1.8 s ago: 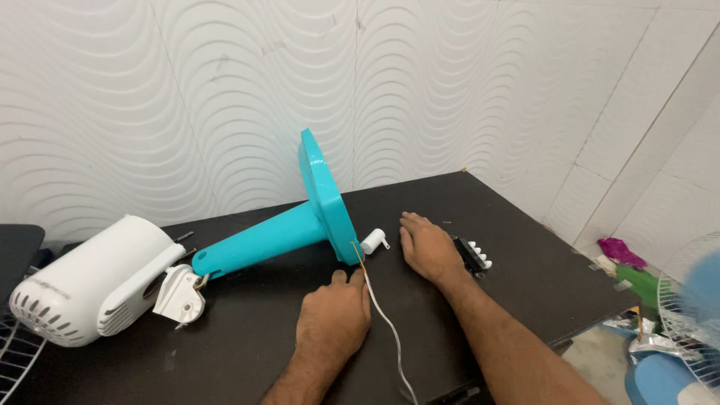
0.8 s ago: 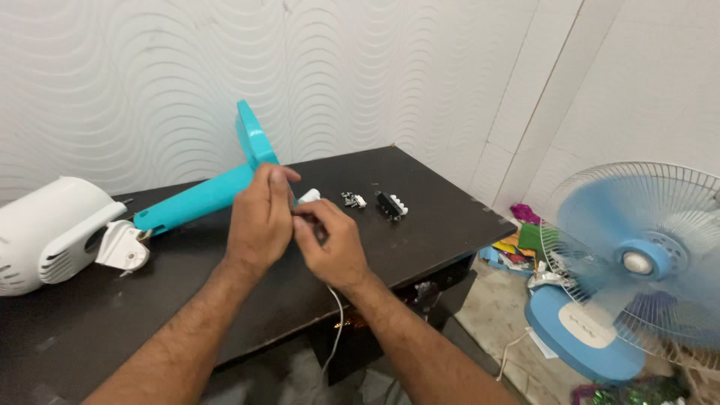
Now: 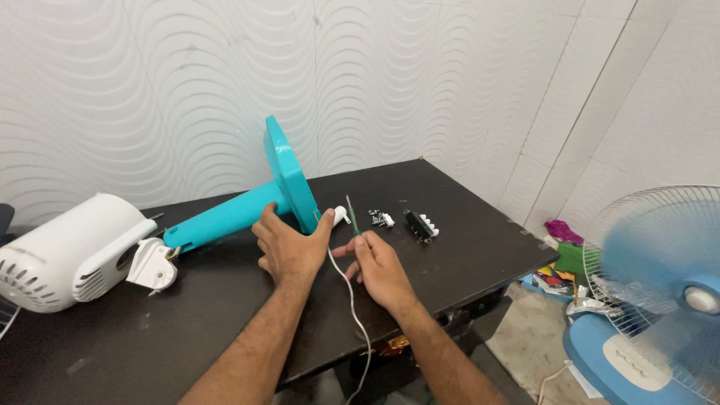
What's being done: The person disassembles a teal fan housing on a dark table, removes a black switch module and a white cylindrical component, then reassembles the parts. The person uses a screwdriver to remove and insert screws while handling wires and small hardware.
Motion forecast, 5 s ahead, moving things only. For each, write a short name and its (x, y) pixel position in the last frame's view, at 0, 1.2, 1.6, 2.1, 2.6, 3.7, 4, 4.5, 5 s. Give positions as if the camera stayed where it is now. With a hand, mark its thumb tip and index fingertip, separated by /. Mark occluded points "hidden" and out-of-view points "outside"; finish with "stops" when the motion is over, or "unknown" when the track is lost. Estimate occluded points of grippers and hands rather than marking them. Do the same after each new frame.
teal fan base housing: (283, 191) (282, 240) (272, 231) (254, 230) (257, 236) (254, 234) (255, 236) stops
white fan motor housing: (73, 252) (65, 251) (48, 251) (63, 248) stops
white cylindrical capacitor: (339, 215) (297, 336) (270, 335) (248, 304) (251, 317) stops
green screwdriver: (354, 222) (331, 242) (293, 257) (300, 241) (377, 240) (381, 236) (381, 243) (408, 213) (389, 217)
white-headed thumb screw: (387, 219) (387, 219) (387, 219) (387, 219) (387, 219) (387, 219) (387, 219) (387, 219) (407, 212)
left hand: (330, 216)/(268, 205) (214, 270)/(237, 253) (243, 287)/(202, 232) (198, 259)/(188, 246) (206, 260)/(192, 248) (215, 262)/(187, 241) (220, 261)/(186, 232) (222, 261)/(182, 219) (226, 265)/(191, 224)
right hand: (358, 238)/(348, 253) (328, 255)/(322, 252) (283, 278)/(300, 259) (296, 255)/(295, 252) (361, 232)/(368, 249) (374, 237)/(384, 244) (374, 245)/(383, 250) (401, 218)/(412, 216) (393, 222)/(400, 221)

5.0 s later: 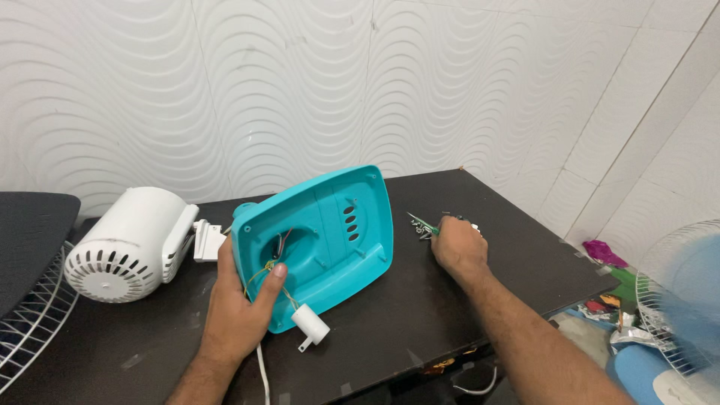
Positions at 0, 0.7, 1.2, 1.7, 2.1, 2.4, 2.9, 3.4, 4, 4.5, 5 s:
teal fan base housing: (314, 245) (313, 244) (314, 243) (313, 245) (310, 251) (300, 270) (300, 262) (303, 267) (302, 260) (300, 255) (302, 251)
white cylindrical capacitor: (311, 324) (311, 324) (311, 324) (311, 324) (301, 334) (290, 361) stops
green screwdriver: (430, 228) (499, 213) (526, 215) (466, 230) (485, 221) (463, 250) (383, 267) (370, 270) (381, 265) (399, 256) (390, 257)
black switch module with white buttons: (467, 237) (467, 237) (467, 237) (465, 223) (463, 212) (421, 226) (351, 248) (348, 249) (351, 245) stops
white-headed thumb screw: (454, 225) (482, 217) (493, 234) stops
left hand: (282, 269)/(246, 225) (284, 267)/(249, 231) (281, 266)/(254, 241) (268, 261)/(254, 244) (249, 262)/(239, 245) (204, 257)/(170, 215) (333, 178)/(324, 187) (337, 232)/(331, 182) (345, 240)/(326, 191) (343, 235)/(330, 183) (341, 247)/(330, 176)
right hand: (435, 234)/(441, 233) (485, 222)/(494, 225) (507, 213)/(512, 220) (458, 236)/(477, 230) (470, 218)/(479, 224) (437, 238)/(423, 249) (360, 262)/(363, 262) (350, 261)/(357, 257) (365, 253)/(362, 253) (374, 253)/(379, 251) (361, 259)/(372, 250)

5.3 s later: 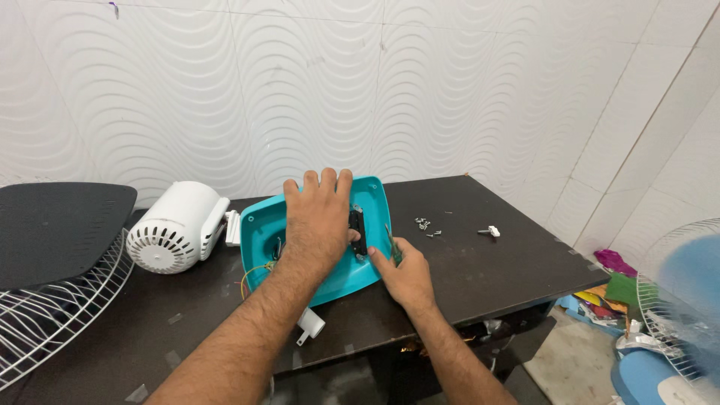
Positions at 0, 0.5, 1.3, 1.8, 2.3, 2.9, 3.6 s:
green screwdriver: (395, 250) (395, 250) (391, 252) (390, 250) (413, 244) (407, 243) (424, 220)
right hand: (370, 249)/(380, 244) (368, 250)/(380, 248) (367, 252)/(377, 257) (370, 246)/(377, 253) (400, 249)/(410, 234) (399, 249)/(419, 226) (418, 239)/(412, 227)

